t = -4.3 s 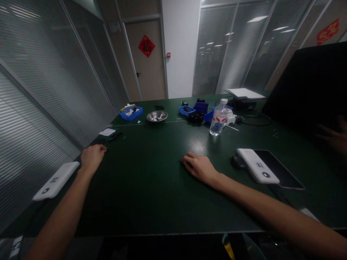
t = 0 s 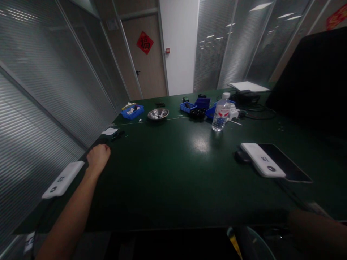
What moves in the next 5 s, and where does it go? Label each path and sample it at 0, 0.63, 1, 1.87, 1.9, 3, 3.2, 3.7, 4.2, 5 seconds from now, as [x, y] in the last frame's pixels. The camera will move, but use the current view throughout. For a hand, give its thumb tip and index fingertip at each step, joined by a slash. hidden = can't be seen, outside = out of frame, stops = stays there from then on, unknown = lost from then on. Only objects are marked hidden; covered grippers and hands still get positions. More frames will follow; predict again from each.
small green circuit board: hidden hidden [147, 146] [179, 163] [179, 163] [179, 164] [179, 163] [180, 164] [181, 165] [179, 160]
left hand: [109, 149]/[109, 150] [110, 149]/[110, 150] [143, 150]/[145, 148] [177, 165]/[179, 164] [178, 165]/[179, 163] [179, 166]/[182, 163] [179, 166]/[181, 163] [179, 167]/[182, 164] [180, 168]/[184, 164] [179, 167]/[182, 153]

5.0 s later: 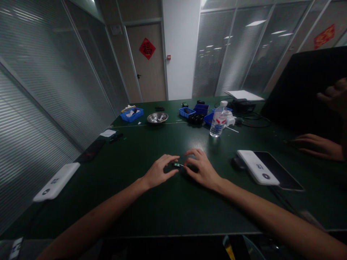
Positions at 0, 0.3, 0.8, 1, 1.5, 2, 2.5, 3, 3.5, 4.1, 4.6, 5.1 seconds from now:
small green circuit board: [177, 165] [176, 166] [179, 170] [180, 169] [181, 172] [181, 173] [182, 174] [182, 171] [182, 172] [179, 170] [180, 171] [153, 160]
left hand: [177, 172]/[181, 158] [177, 171]/[180, 163] [177, 173]/[181, 167] [178, 172]/[181, 166] [180, 176]/[185, 172] [181, 176]/[185, 172] [182, 177]/[185, 174] [181, 175]/[186, 170] [183, 177]/[187, 168] [181, 176]/[181, 168] [181, 175]/[183, 171] [151, 163]/[154, 159]
right hand: [187, 168]/[186, 168] [187, 169]/[185, 168] [185, 171]/[184, 170] [185, 171]/[183, 171] [186, 174]/[184, 174] [186, 175]/[185, 175] [184, 174]/[186, 175] [185, 171]/[186, 172] [187, 171]/[187, 170] [191, 167]/[191, 166] stops

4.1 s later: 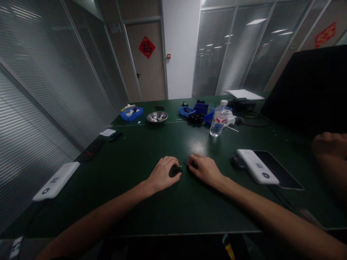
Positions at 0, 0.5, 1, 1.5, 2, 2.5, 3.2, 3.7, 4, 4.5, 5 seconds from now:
small green circuit board: [178, 169] [180, 171] [153, 159] [107, 151] hidden hidden hidden hidden hidden hidden hidden
left hand: [181, 175]/[181, 167] [180, 174]/[183, 170] [150, 162]/[154, 158] [108, 154]/[108, 151] [106, 153]/[106, 150] [106, 153]/[108, 152] [105, 153]/[108, 151] stops

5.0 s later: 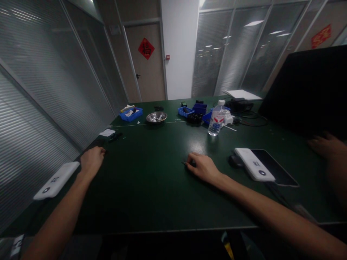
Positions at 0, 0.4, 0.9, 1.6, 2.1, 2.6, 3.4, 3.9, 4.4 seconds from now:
thin metal hand tool: [185, 163] [185, 163] [182, 167] [181, 168] [180, 171] [179, 173] [179, 170] stops
small green circuit board: hidden [140, 149] [176, 167] [175, 168] [177, 172] [177, 175] [174, 169] [175, 171] [175, 172]
left hand: [104, 153]/[105, 152] [137, 152]/[140, 150] [172, 169]/[177, 168] [174, 171]/[177, 167] [175, 175]/[180, 171] [175, 176]/[181, 175] [173, 170]/[177, 168] [174, 174]/[178, 170] [174, 174]/[177, 171]
right hand: [188, 165]/[190, 164] [188, 165]/[190, 164] [186, 168]/[186, 168] [184, 170]/[185, 170] [183, 174]/[183, 173] [182, 176]/[181, 175] [183, 172]/[182, 172] [184, 173]/[182, 172] [185, 174]/[185, 173]

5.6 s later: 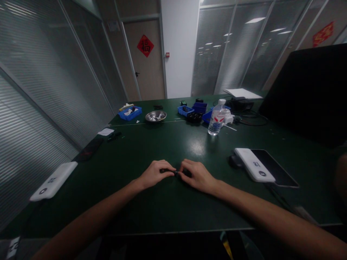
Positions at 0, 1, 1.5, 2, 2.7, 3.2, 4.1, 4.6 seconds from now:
thin metal hand tool: [178, 172] [182, 167] [187, 161] stops
small green circuit board: [175, 173] [176, 169] [174, 171] [176, 174] [124, 149] hidden hidden hidden
left hand: [174, 175]/[177, 172] [175, 172]/[179, 164] [169, 170]/[171, 168] [178, 177]/[178, 172] [125, 152]/[127, 148] [100, 152]/[101, 149] [98, 151]/[98, 150] [98, 152]/[96, 152]
right hand: [181, 175]/[181, 174] [186, 170]/[186, 170] [192, 163]/[192, 162] stops

